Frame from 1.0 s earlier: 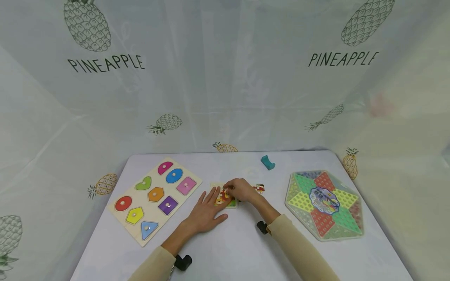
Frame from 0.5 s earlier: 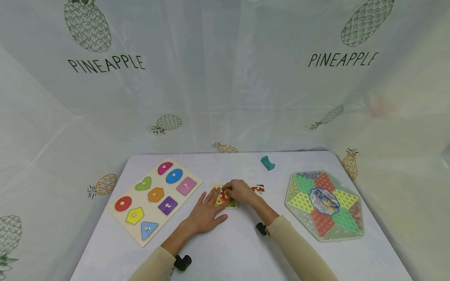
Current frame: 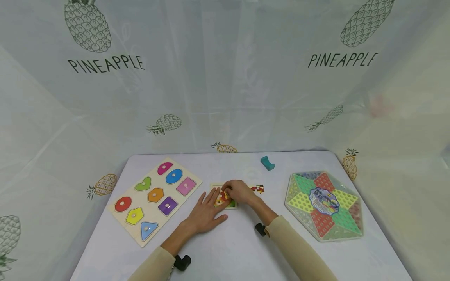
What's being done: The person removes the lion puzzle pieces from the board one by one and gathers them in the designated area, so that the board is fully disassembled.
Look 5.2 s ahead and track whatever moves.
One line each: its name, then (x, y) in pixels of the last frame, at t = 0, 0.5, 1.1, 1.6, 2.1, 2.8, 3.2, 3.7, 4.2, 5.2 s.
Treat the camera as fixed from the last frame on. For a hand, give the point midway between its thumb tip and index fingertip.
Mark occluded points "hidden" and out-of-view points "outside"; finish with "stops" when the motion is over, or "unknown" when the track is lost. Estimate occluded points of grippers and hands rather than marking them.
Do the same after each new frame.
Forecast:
orange and red lion puzzle piece: (224, 195) (224, 194) (225, 196) (225, 195) (227, 194) (250, 196) stops
right hand: (225, 192) (225, 192) (225, 192) (225, 192) (226, 190) (252, 192) stops

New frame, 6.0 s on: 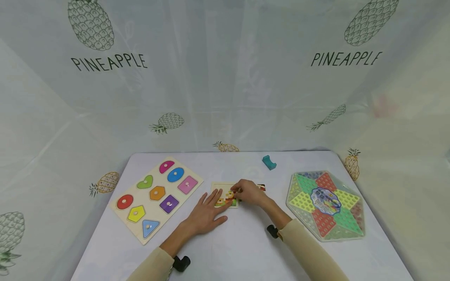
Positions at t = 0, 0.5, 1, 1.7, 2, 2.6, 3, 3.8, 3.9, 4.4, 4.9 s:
yellow and brown lion puzzle piece: (231, 195) (231, 194) (231, 194) (233, 193) (246, 191) (262, 195) stops
right hand: (233, 195) (232, 195) (232, 194) (237, 190) (249, 189) (265, 195) (266, 195) (266, 195) (266, 195) (266, 195) (264, 192)

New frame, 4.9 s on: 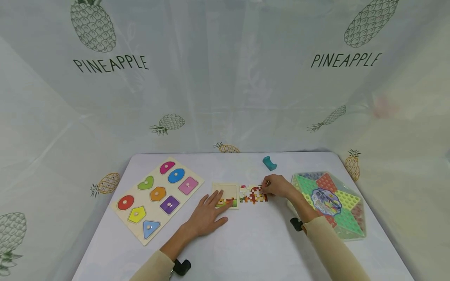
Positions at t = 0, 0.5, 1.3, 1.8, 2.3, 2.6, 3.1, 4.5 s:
right hand: (264, 193) (237, 195) (221, 201) (220, 200) (220, 199) (220, 199) (220, 200) (218, 196)

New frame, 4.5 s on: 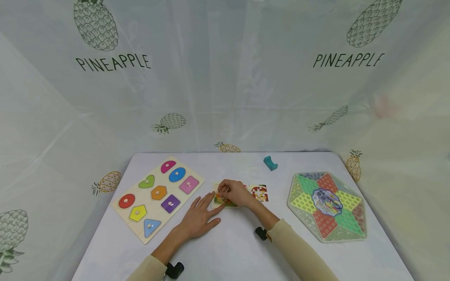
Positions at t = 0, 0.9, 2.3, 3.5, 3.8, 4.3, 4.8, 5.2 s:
green and orange corner puzzle piece: (220, 199) (245, 206) stops
right hand: (219, 195) (246, 204) (247, 206) (246, 204) (235, 200) (226, 201) stops

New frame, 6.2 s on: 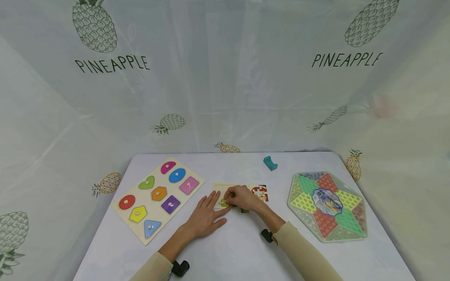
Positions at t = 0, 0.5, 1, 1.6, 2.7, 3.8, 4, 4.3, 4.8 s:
yellow and green edge puzzle piece: (225, 202) (234, 200) (253, 205) (255, 207) stops
right hand: (226, 204) (236, 198) (256, 206) (258, 208) (260, 208) (247, 202) (240, 201) (235, 202) (234, 203)

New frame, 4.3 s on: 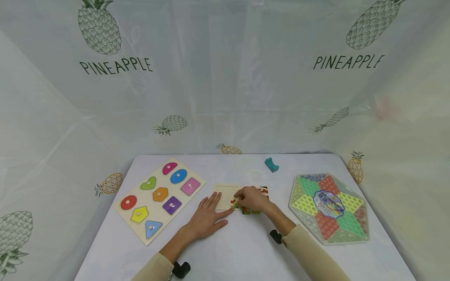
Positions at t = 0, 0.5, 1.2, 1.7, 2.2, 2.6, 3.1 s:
green and red corner puzzle piece: (234, 205) (234, 203) (236, 205) (254, 203) (267, 209) stops
right hand: (236, 204) (235, 204) (235, 202) (256, 200) (269, 208) stops

